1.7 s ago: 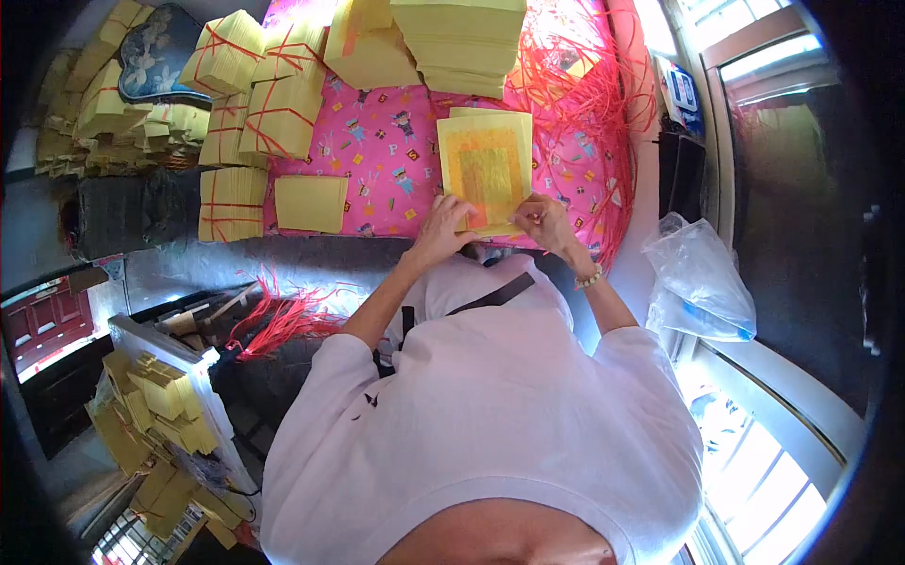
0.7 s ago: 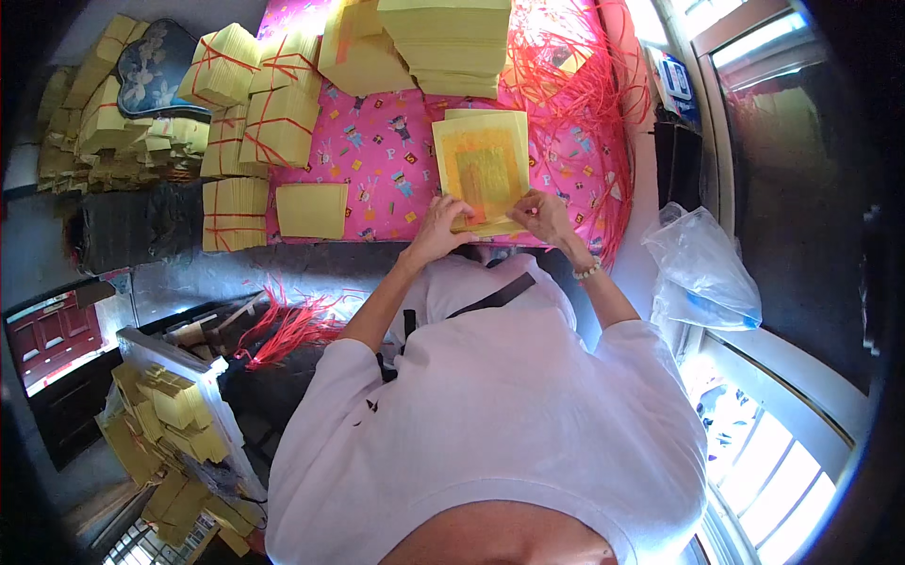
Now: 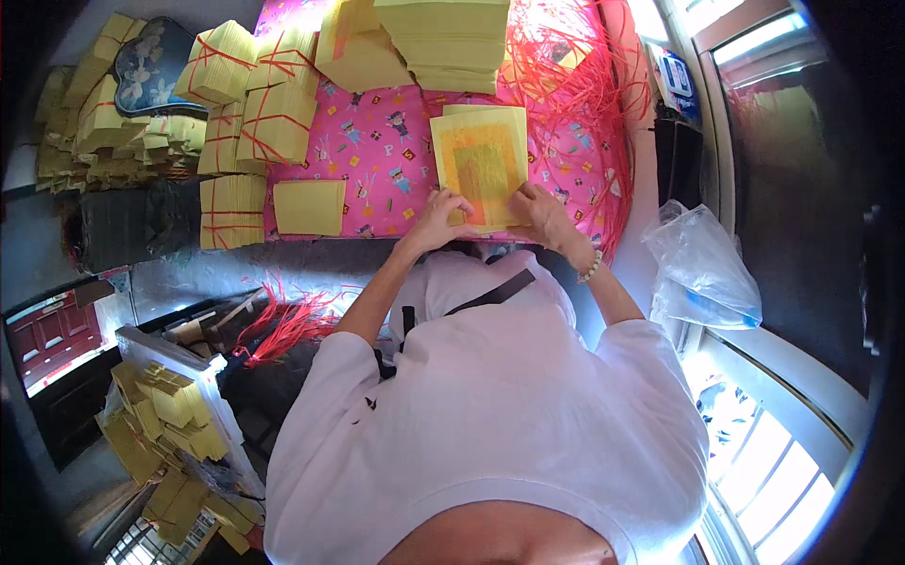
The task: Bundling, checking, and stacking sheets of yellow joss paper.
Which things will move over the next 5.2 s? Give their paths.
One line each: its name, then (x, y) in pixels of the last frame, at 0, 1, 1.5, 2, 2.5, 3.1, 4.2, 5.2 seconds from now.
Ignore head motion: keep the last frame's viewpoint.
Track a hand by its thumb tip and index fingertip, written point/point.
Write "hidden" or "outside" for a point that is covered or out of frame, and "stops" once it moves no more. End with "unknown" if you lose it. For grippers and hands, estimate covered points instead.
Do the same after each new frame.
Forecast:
batch of yellow gold-foil joss paper: (478, 168) (480, 158) (488, 168) (488, 173) (494, 174) (494, 165) (501, 165) (485, 188)
left hand: (473, 232)/(467, 214) (478, 208)/(475, 194) (476, 192)/(478, 168) (478, 190)/(458, 153) (481, 179)/(468, 150) (483, 154)/(483, 137) (485, 164)/(475, 135) (467, 180)/(462, 152)
right hand: (513, 227)/(516, 206) (510, 202)/(510, 184) (511, 171)/(507, 144) (501, 187)/(496, 158) (509, 174)/(508, 151) (512, 155)/(500, 149) (519, 163)/(513, 142) (535, 137)/(528, 149)

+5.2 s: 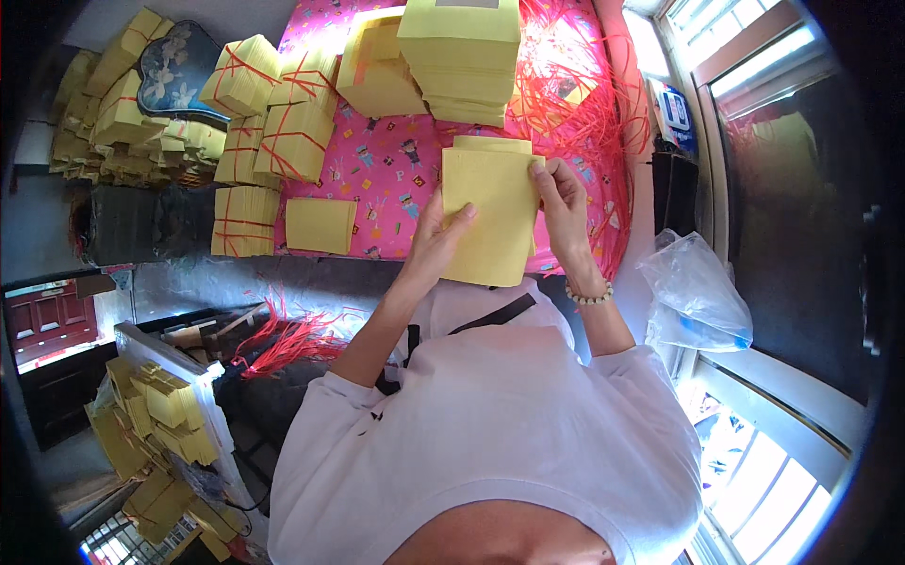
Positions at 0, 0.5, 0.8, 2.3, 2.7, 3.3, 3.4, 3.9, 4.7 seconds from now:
batch of yellow gold-foil joss paper: (489, 215) (471, 214) (460, 214) (334, 232) (318, 222) (324, 224) (325, 222) (324, 222) (318, 224)
left hand: (472, 206)/(469, 180) (455, 205)/(455, 183) (445, 205)/(444, 184) (326, 239)/(327, 230) (310, 227)/(309, 223) (316, 227)/(314, 227) (316, 227)/(314, 227) (315, 227)/(311, 226) (310, 228)/(286, 239)
right hand: (537, 168)/(530, 179) (505, 205)/(493, 214) (491, 213)/(481, 223) (448, 235)/(445, 229) (515, 234)/(518, 217) (525, 243)/(525, 220) (526, 243)/(525, 220) (524, 244)/(522, 222) (522, 256)/(522, 236)

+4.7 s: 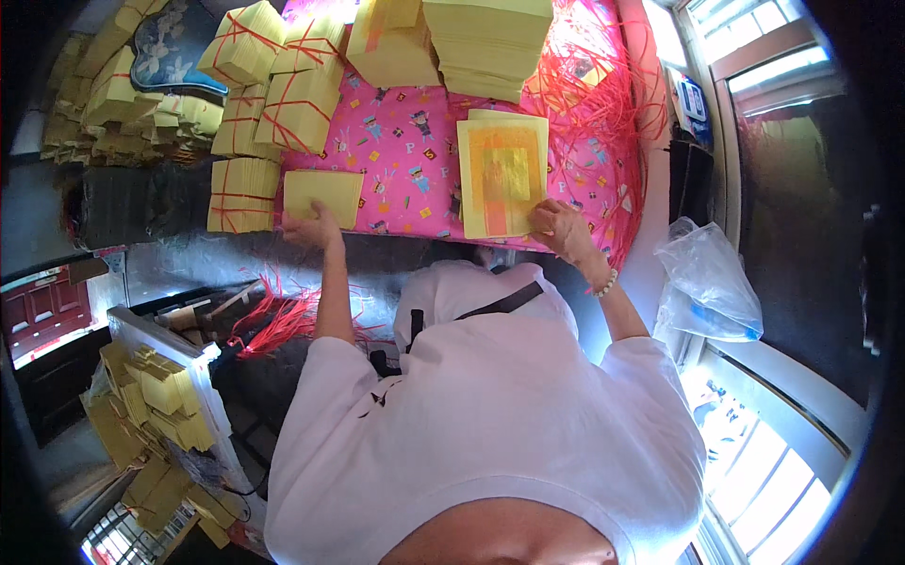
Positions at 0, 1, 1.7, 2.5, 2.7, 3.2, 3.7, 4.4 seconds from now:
left hand: (314, 201)/(287, 212) (482, 235)/(480, 214) (482, 236)/(481, 214) (486, 233)/(482, 212) (486, 228)/(481, 213) (488, 234)/(483, 213) (492, 224)/(484, 210) (491, 187)/(493, 174)
right hand: (536, 235)/(537, 216) (536, 220)/(535, 218) (532, 220)/(535, 219) (533, 217)/(536, 218) (532, 227)/(535, 218) (534, 228)/(537, 214) (535, 222)/(537, 213) (525, 178)/(534, 142)

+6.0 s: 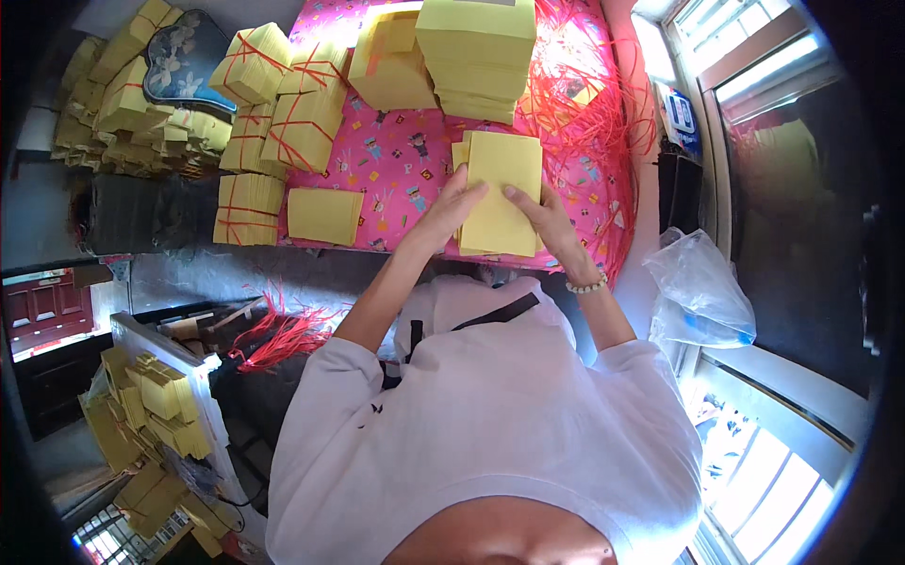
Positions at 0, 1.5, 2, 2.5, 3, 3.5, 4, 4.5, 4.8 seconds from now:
batch of yellow gold-foil joss paper: (502, 194) (500, 215) (482, 214) (449, 204) (419, 197) (374, 198) (324, 211) (311, 230) (318, 219)
left hand: (487, 184)/(489, 166) (476, 202)/(475, 180) (460, 200)/(457, 176) (436, 190)/(441, 176) (413, 183)/(423, 173) (372, 188)/(378, 175) (328, 208)/(332, 195) (317, 239)/(319, 230) (324, 226)/(324, 223)
right hand: (509, 190)/(506, 180) (535, 177)/(526, 171) (516, 197)/(507, 211) (487, 187)/(479, 208) (457, 184)/(457, 208) (418, 204)/(424, 223) (379, 222)/(385, 234) (355, 217)/(368, 216) (349, 198)/(362, 192)

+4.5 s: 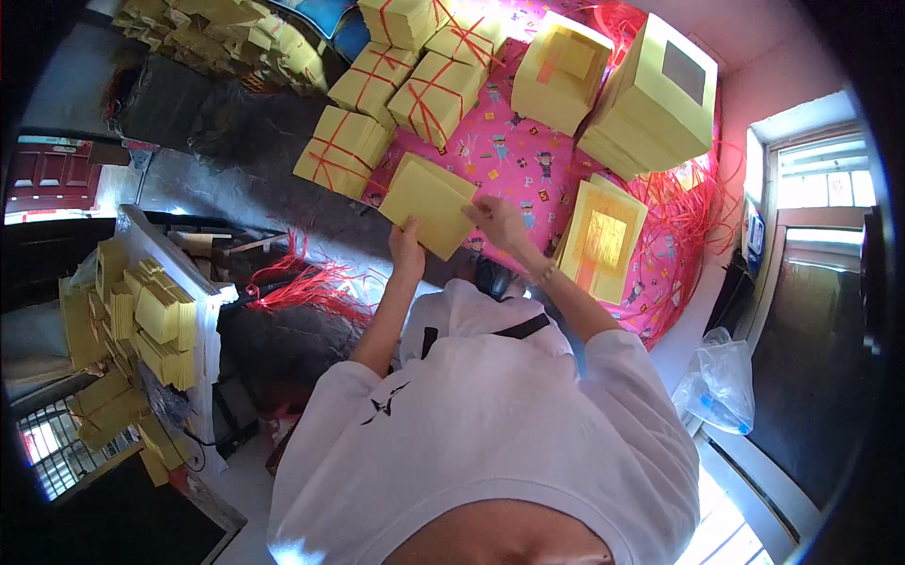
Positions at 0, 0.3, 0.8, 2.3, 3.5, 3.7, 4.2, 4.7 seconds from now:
left hand: (414, 213)/(414, 203) (415, 199)/(412, 194) (416, 196)/(413, 196) (561, 295)/(571, 276) (559, 285)/(567, 268) stops
right hand: (467, 209)/(477, 211) (461, 185)/(471, 183) (469, 184)/(477, 181) (600, 294)/(602, 289) (600, 286)/(603, 283) (598, 286)/(602, 282) (599, 285)/(602, 280) (599, 294)/(605, 288)

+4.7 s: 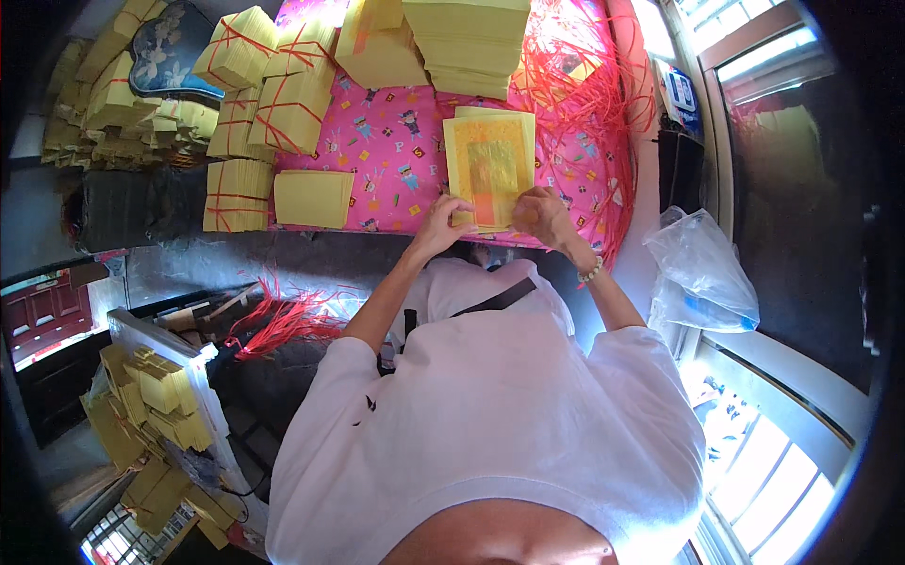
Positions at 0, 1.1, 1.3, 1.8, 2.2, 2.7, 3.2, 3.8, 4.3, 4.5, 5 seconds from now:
batch of yellow gold-foil joss paper: (488, 171) (490, 157) (494, 154) (489, 160) (489, 163) (505, 165) (514, 177) (518, 180) (520, 179) (522, 178) (502, 168)
left hand: (471, 226)/(469, 209) (470, 199)/(471, 186) (464, 182)/(464, 169) (467, 189)/(452, 154) (475, 186)/(451, 143) (481, 181)/(472, 154) (494, 187)/(485, 163) (498, 192)/(482, 162) (505, 189)/(483, 156) (505, 187)/(484, 153) (497, 157)/(488, 128)
right hand: (518, 225)/(521, 216) (520, 189)/(538, 164) (513, 180)/(533, 153) (489, 197)/(500, 156) (489, 198)/(499, 160) (502, 197)/(502, 168) (508, 205)/(512, 174) (514, 202)/(522, 172) unknown

